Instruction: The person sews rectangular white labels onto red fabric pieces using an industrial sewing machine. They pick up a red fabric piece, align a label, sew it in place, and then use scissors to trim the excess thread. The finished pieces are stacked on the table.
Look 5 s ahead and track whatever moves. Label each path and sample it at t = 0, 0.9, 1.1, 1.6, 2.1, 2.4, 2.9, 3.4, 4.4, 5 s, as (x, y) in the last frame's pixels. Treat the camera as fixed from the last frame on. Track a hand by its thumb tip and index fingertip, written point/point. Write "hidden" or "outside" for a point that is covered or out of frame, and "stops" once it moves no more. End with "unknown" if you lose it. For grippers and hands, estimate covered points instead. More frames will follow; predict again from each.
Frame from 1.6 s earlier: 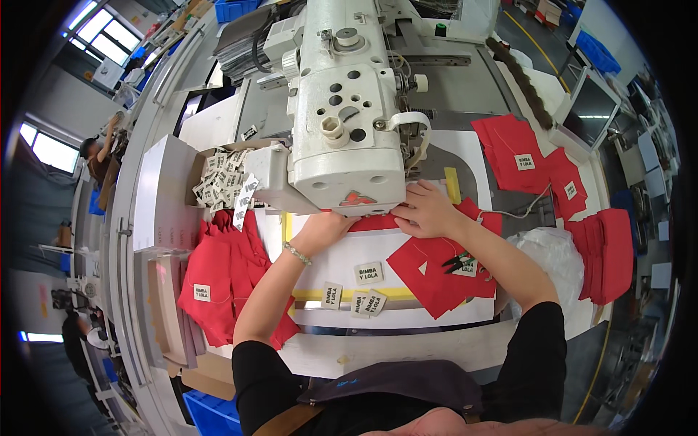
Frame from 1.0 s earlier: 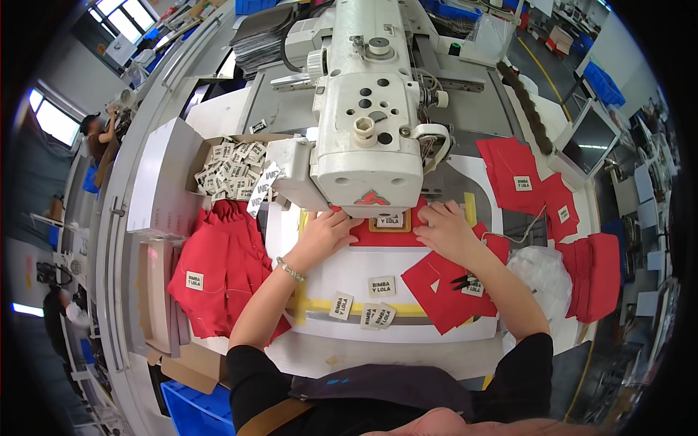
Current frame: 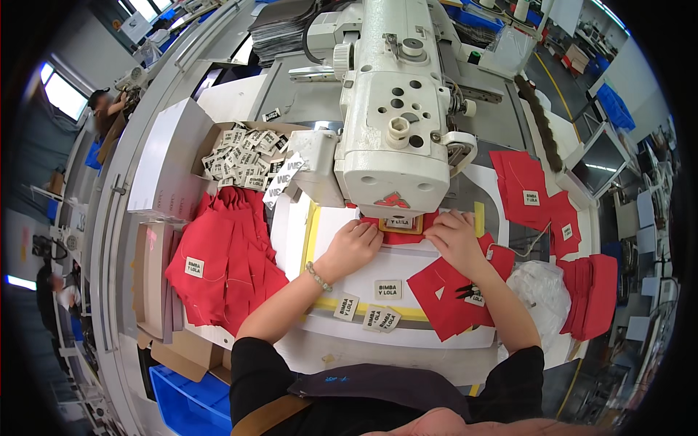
red fabric piece with sewn label: (399, 228) (391, 249) (394, 250) (392, 249) (359, 251) (334, 269) (331, 273) (316, 251) (430, 288) (427, 286)
thread snips: (468, 291) (468, 287) (470, 292) (482, 285) (435, 257) (397, 251) (382, 244) (400, 243) stops
left hand: (373, 245)/(376, 234) (354, 284)/(370, 271) (353, 282)/(370, 270) (348, 273)/(363, 266) (347, 293)/(357, 289) (330, 320)/(341, 311) (324, 319)/(335, 312) (291, 257)/(294, 253) (380, 334)/(378, 329) (384, 328)/(381, 325)
right hand: (433, 240)/(430, 238) (478, 299)/(478, 284) (480, 303)/(479, 287) (486, 290)/(484, 284) (430, 267)/(429, 244) (404, 258)/(398, 239) (396, 254)/(386, 240) (379, 273)/(363, 282) (477, 282)/(446, 274) (443, 313)/(440, 280)

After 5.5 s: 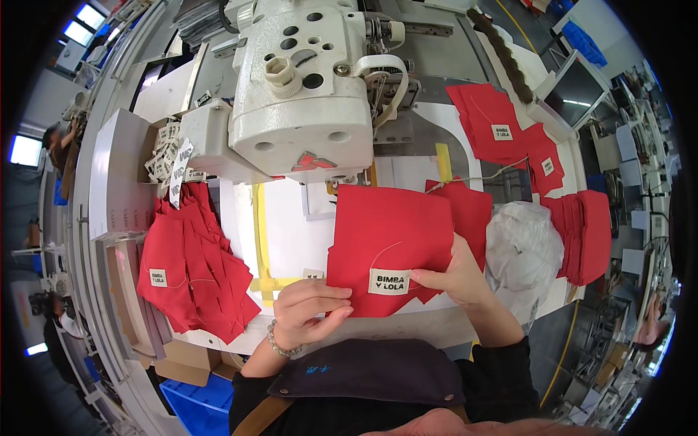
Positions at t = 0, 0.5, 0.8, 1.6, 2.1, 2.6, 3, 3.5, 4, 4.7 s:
red fabric piece with sewn label: (390, 250) (398, 252) (394, 242) (398, 254) (397, 257) (400, 261) (401, 251) (408, 252) (404, 281) (213, 290)
left hand: (350, 306)/(344, 304) (343, 280)/(359, 242) (372, 271)/(365, 234) (375, 275)/(367, 233) (374, 271)/(365, 231) (376, 274)/(366, 231) (375, 270)/(366, 229) (376, 271)/(369, 225) (364, 296)/(365, 295) (170, 286)/(172, 281)
right hand: (411, 277)/(409, 230) (408, 279)/(410, 233) (411, 279)/(414, 228) (414, 282)/(421, 227) (421, 278)/(427, 218) (427, 281)/(432, 219) (427, 271)/(434, 222) (430, 271)/(438, 224) (425, 276)/(424, 263) (427, 281)/(426, 278)

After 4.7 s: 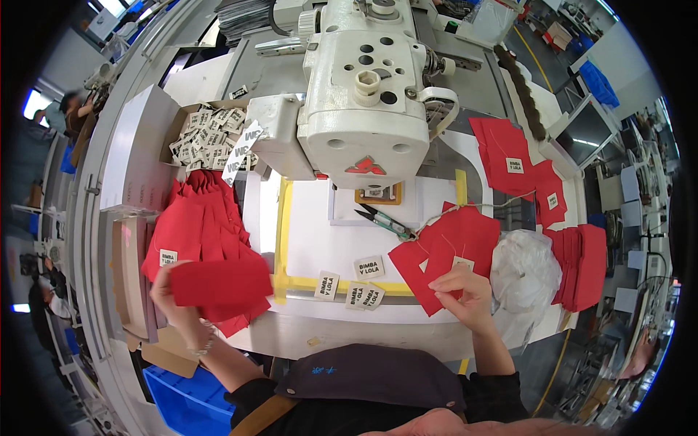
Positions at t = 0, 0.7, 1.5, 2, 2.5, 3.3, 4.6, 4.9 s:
red fabric piece with sewn label: (220, 282) (183, 253) stops
thread snips: (386, 222) (386, 222) (402, 228) (456, 233) stops
white BIMBA Y LOLA label: (369, 267) (369, 267) (369, 267) (383, 274) hidden hidden hidden hidden
left hand: (181, 270)/(184, 266) (198, 233)/(180, 220) (363, 291)/(353, 245) (387, 303)/(392, 277) (387, 288)/(382, 283) (381, 302)/(374, 296) (241, 167)/(246, 157) (243, 154)/(250, 144)
right hand: (436, 293)/(436, 290) (483, 252)/(482, 243) (416, 232)/(418, 228) (466, 242)/(467, 227) (465, 239)/(466, 224) (460, 241)/(467, 228) unknown

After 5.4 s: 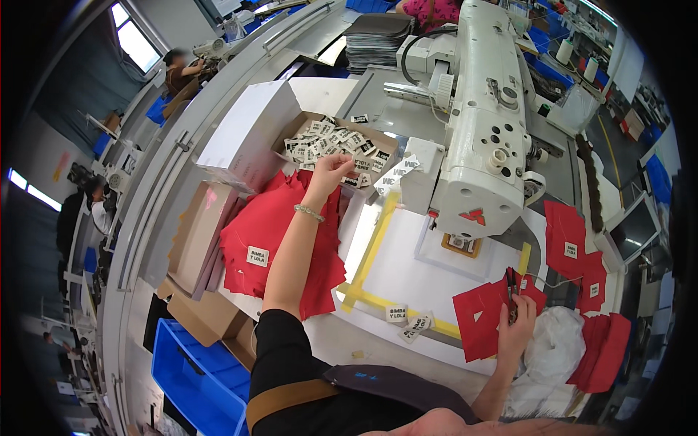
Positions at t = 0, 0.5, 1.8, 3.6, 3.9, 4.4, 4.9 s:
white BIMBA Y LOLA label: (353, 167) (404, 275) (445, 295) (456, 246) (460, 246) (454, 247) (453, 248)
left hand: (354, 162)/(355, 163) (415, 264)/(419, 256) (428, 285)/(437, 259) (427, 264)/(435, 240) (443, 277)/(454, 247) (428, 257)/(435, 242) (430, 254)/(432, 245)
right hand: (507, 308)/(516, 297) (456, 308)/(461, 293) (457, 297)/(470, 281) (474, 252)/(472, 245) (473, 272)/(466, 258) (472, 270)/(466, 253) (465, 256)/(468, 245)

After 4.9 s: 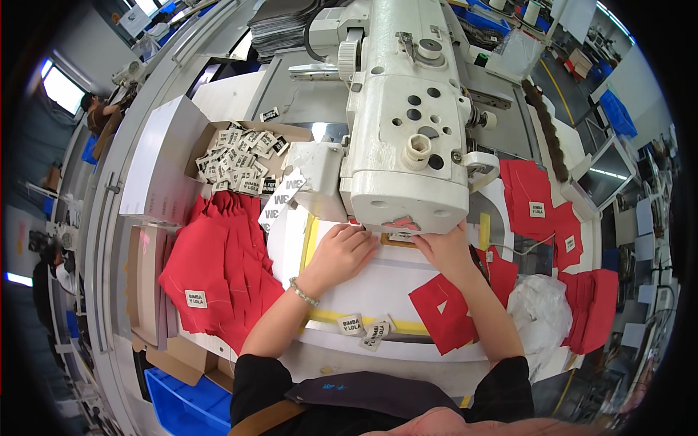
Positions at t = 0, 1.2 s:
white BIMBA Y LOLA label: (400, 235) (409, 309)
left hand: (373, 250)/(374, 240) (371, 259)/(378, 254)
right hand: (416, 241)/(417, 229) (564, 313)/(571, 307)

